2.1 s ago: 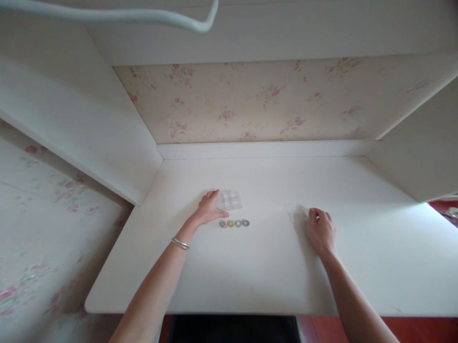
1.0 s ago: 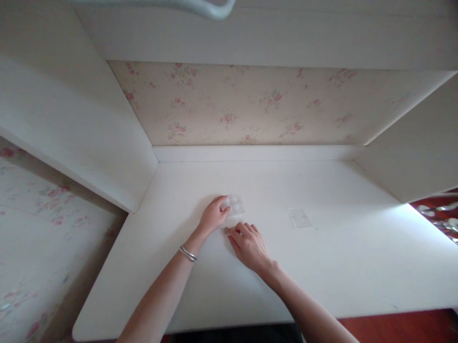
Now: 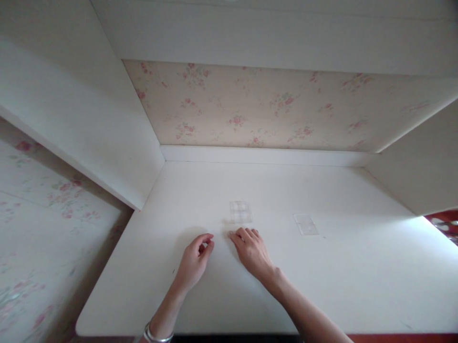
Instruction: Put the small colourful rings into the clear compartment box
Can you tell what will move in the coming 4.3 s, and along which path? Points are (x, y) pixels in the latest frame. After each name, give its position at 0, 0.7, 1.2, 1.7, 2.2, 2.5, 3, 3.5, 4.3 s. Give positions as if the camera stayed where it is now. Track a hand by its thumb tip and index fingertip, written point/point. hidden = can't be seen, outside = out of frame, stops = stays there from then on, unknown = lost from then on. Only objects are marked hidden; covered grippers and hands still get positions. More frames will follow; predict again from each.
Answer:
pink ring: hidden hidden hidden hidden hidden hidden (232, 234) (239, 221) hidden
left hand: (212, 242)/(213, 237) (226, 246)/(231, 245) (234, 238)/(237, 238) (237, 227)/(239, 225) (232, 226)/(234, 225) (225, 237)/(226, 236) (224, 238)/(226, 237) (223, 239)/(226, 240) (235, 240)/(237, 239)
right hand: (234, 240)/(230, 238) (251, 216)/(247, 216) (282, 229)/(277, 230) (281, 230)/(275, 230) (269, 242)/(262, 240) (237, 251)/(231, 243) (237, 240)/(234, 243) (244, 227)/(239, 224) (280, 233)/(275, 233)

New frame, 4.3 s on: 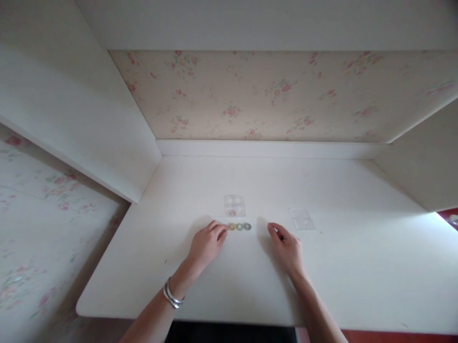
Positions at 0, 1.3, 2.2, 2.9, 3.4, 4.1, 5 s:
pink ring: hidden hidden (222, 230) (224, 229) (228, 227) (235, 211) hidden
left hand: (226, 233)/(228, 232) (216, 230)/(218, 229) (214, 233)/(217, 233) (222, 234)/(226, 234) (227, 230)/(229, 233) (227, 217)/(229, 217) (223, 229)/(224, 231)
right hand: (272, 227)/(268, 227) (234, 244)/(230, 237) (234, 220)/(231, 220) (265, 224)/(263, 225) (266, 230)/(261, 229) (264, 232)/(259, 231) (236, 236)/(231, 233)

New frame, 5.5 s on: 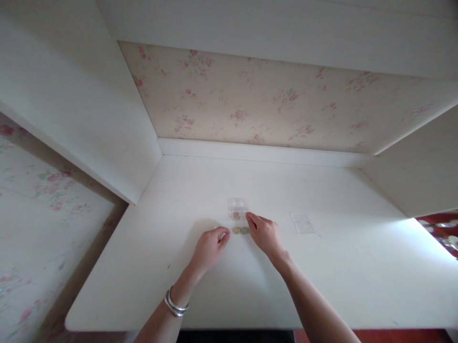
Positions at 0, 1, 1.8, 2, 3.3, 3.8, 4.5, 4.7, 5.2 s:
yellow ring: hidden (240, 229) (252, 216) hidden hidden hidden hidden hidden hidden
yellow ring: hidden hidden hidden hidden hidden hidden (240, 231) (244, 228) (249, 212)
left hand: (229, 234)/(231, 236) (237, 235)/(240, 233) (251, 217)/(253, 217) (239, 221)/(240, 220) (224, 229)/(226, 231) (232, 235)/(234, 234) (238, 234)/(241, 234) (244, 229)/(245, 229) (248, 213)/(249, 213)
right hand: (250, 218)/(246, 218) (270, 231)/(264, 229) (273, 231)/(265, 229) (272, 231)/(265, 230) (249, 216)/(244, 216) (271, 227)/(266, 226) (273, 231)/(266, 229) stops

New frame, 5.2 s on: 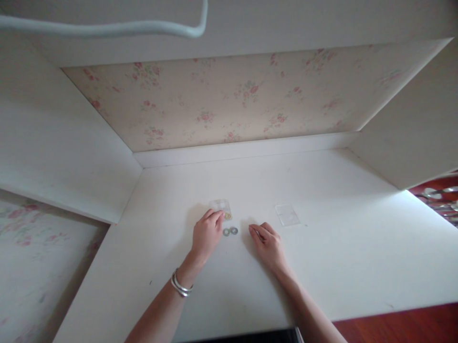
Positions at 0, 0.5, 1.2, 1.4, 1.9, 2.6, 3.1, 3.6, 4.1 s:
yellow ring: hidden (217, 236) (216, 232) (223, 218) hidden hidden hidden hidden hidden
green ring: hidden hidden hidden hidden hidden (226, 233) (223, 232) (214, 207) hidden
left hand: (223, 215)/(226, 215) (201, 232)/(204, 230) (200, 235)/(206, 234) (201, 236)/(206, 236) (201, 236)/(207, 237) (226, 239)/(229, 237) (221, 233)/(225, 234) (213, 207)/(215, 207) (198, 229)/(201, 228)
right hand: (254, 229)/(248, 228) (221, 242)/(218, 240) (219, 233)/(216, 236) (226, 219)/(224, 221) (236, 218)/(233, 220) (244, 230)/(241, 230) (245, 231)/(241, 231) (245, 231)/(241, 231) (231, 236)/(228, 239)

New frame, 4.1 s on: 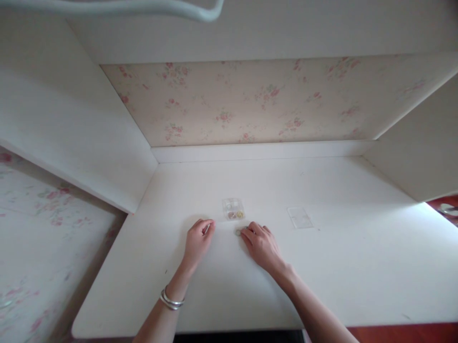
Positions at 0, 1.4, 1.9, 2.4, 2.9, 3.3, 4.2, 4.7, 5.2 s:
green ring: (238, 232) (231, 205) hidden hidden hidden hidden hidden hidden hidden
green ring: hidden (234, 234) (234, 234) (236, 229) (238, 230) (231, 203) hidden hidden hidden
blue-grey ring: hidden hidden hidden hidden hidden hidden (247, 228) (242, 205) hidden
left hand: (214, 224)/(215, 223) (213, 230)/(217, 232) (229, 238)/(233, 238) (235, 238)/(237, 241) (238, 233)/(238, 235) (231, 204)/(232, 206) (225, 232)/(226, 234) stops
right hand: (245, 234)/(242, 236) (232, 205)/(230, 206) (255, 226)/(253, 227) (258, 231)/(253, 230) (260, 230)/(256, 230) (260, 228)/(256, 230) (253, 233)/(247, 233) (245, 207)/(241, 207) (255, 206)/(251, 208)

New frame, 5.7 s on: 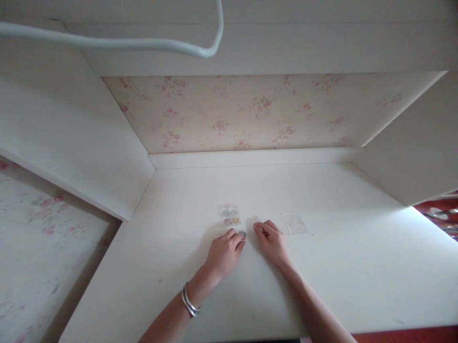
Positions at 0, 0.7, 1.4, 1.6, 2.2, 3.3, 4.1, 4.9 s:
blue-grey ring: (243, 234) (243, 229) (235, 210) hidden hidden hidden hidden hidden
blue-grey ring: hidden hidden hidden hidden hidden (238, 233) (244, 233) (236, 207)
left hand: (243, 242)/(245, 240) (243, 229)/(245, 230) (230, 210)/(231, 209) (225, 225)/(227, 225) (225, 236)/(230, 237) (223, 236)/(228, 238) (245, 237)/(247, 237) (236, 209)/(237, 210)
right hand: (257, 226)/(253, 227) (259, 227)/(254, 228) (255, 234)/(250, 232) (250, 240)/(243, 237) (247, 239)/(242, 238) (246, 211)/(243, 212) (260, 227)/(254, 226) (260, 226)/(255, 227)

